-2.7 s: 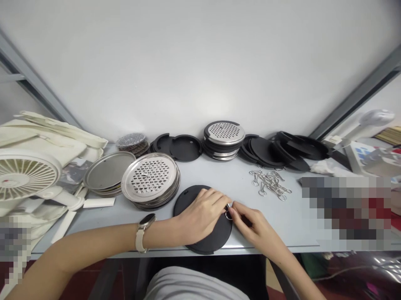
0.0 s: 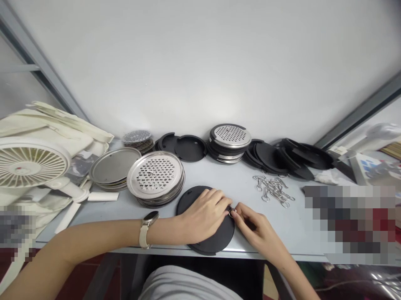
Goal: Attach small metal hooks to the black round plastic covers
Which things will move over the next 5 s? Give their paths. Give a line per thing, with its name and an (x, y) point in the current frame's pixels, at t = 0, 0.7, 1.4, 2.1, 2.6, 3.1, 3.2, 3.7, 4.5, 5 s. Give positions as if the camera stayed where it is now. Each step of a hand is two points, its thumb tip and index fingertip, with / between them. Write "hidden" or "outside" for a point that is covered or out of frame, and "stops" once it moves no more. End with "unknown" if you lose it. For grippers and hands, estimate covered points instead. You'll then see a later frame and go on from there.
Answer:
left hand: (225, 211)/(232, 208) (219, 210)/(221, 212) (224, 206)/(223, 210) (217, 209)/(230, 205) (226, 213)/(231, 209) (227, 212)/(231, 212) (228, 212)/(232, 211) (228, 214)/(235, 211) stops

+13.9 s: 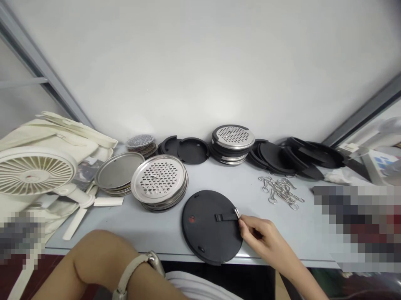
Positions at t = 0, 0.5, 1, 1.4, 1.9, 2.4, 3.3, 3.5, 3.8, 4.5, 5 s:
right hand: (237, 221)/(253, 236) (238, 221)/(253, 236) (239, 221)/(254, 236) (239, 221)/(255, 235) (238, 217)/(253, 233) (241, 214)/(250, 231) (241, 214)/(252, 230) (240, 215)/(251, 231) (236, 212)/(239, 227) (237, 213)/(245, 228) (240, 214)/(252, 229)

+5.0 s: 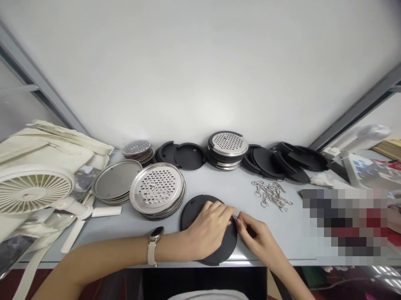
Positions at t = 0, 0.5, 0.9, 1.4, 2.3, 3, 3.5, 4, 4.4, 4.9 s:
left hand: (227, 221)/(239, 218) (227, 221)/(239, 220) (227, 220)/(240, 216) (229, 220)/(240, 217) (227, 221)/(238, 219) (227, 222)/(237, 219) (226, 222)/(236, 220) (224, 225)/(234, 223) stops

